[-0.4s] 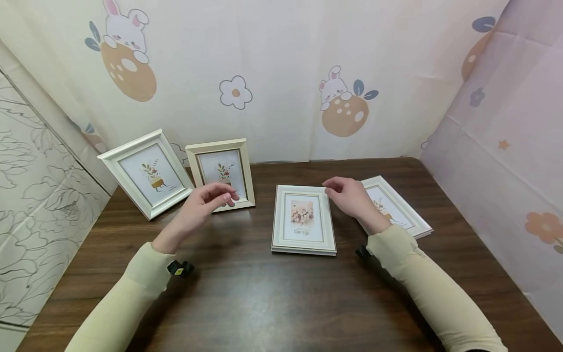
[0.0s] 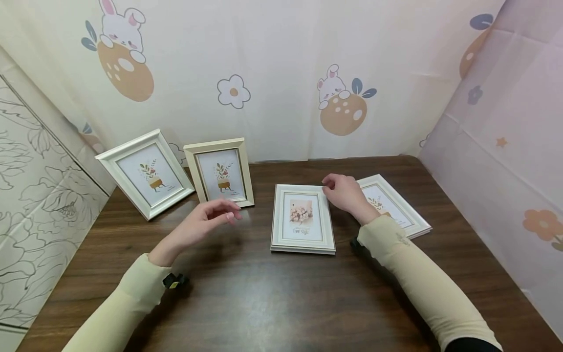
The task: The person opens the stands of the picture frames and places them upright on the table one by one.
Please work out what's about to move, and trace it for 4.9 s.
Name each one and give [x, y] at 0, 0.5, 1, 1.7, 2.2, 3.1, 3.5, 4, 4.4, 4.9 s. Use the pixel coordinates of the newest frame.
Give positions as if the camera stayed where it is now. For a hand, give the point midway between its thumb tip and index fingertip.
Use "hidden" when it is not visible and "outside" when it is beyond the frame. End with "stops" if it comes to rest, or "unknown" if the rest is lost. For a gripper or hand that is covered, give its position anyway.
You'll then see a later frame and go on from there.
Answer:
left hand: [244, 213] [251, 231] [252, 242] [242, 228] [234, 223] [232, 223] [235, 225] [241, 232] [243, 222] [252, 221]
right hand: [333, 185] [330, 187] [329, 187] [334, 181] [333, 179] [333, 172] [334, 169] [338, 164] [341, 165] [346, 163]

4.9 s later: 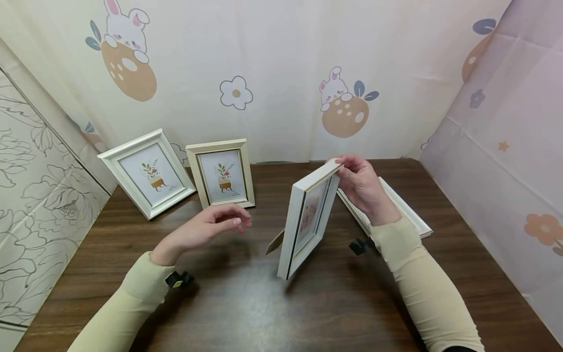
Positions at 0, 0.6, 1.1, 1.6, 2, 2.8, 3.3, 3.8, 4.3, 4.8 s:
white picture frame with pink flower photo: [310, 217] [319, 233] [330, 234] [327, 233] [333, 233] [346, 240] [343, 230] [328, 229] [317, 211] [309, 190]
left hand: [253, 222] [274, 240] [294, 258] [302, 270] [297, 264] [291, 254] [280, 249] [256, 235] [247, 228] [247, 230]

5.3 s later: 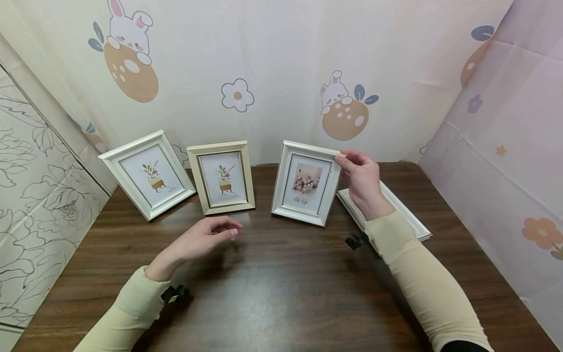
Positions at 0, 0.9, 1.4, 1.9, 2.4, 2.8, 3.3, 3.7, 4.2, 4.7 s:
white picture frame with potted plant print: [398, 210] [398, 210] [398, 210] [398, 210] [398, 210] [398, 210] [398, 210] [398, 210] [383, 203] [384, 196]
left hand: [247, 232] [247, 233] [250, 232] [252, 221] [263, 220] [275, 236] [279, 251] [278, 251] [273, 248] [263, 241]
right hand: [346, 153] [340, 157] [346, 161] [370, 167] [387, 168] [392, 173] [389, 177] [390, 183] [392, 183] [400, 173]

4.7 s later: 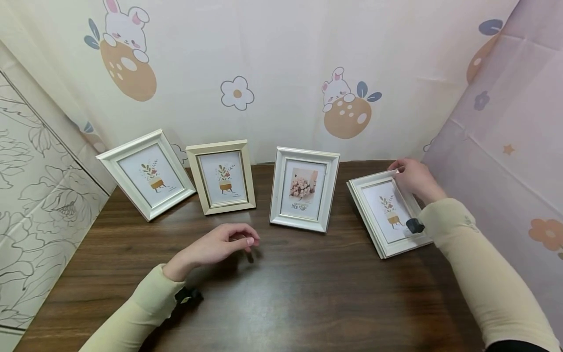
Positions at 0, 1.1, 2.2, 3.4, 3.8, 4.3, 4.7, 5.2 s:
white picture frame with potted plant print: [390, 212] [397, 219] [385, 240] [345, 230] [339, 233] [335, 234] [337, 238] [339, 242]
left hand: [264, 242] [257, 237] [262, 230] [306, 251] [316, 261] [313, 264] [312, 265] [306, 266]
right hand: [403, 172] [416, 168] [386, 168] [353, 163] [351, 165] [351, 167] [355, 171] [355, 176]

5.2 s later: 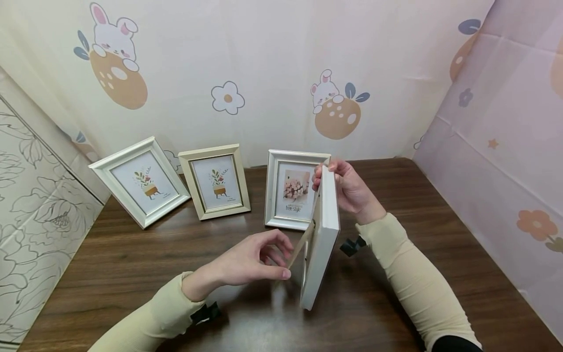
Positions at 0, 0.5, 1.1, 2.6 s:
white picture frame with potted plant print: [320, 236] [331, 241] [346, 232] [388, 203]
left hand: [300, 264] [299, 264] [284, 260] [251, 233]
right hand: [344, 175] [344, 179] [364, 172] [435, 161]

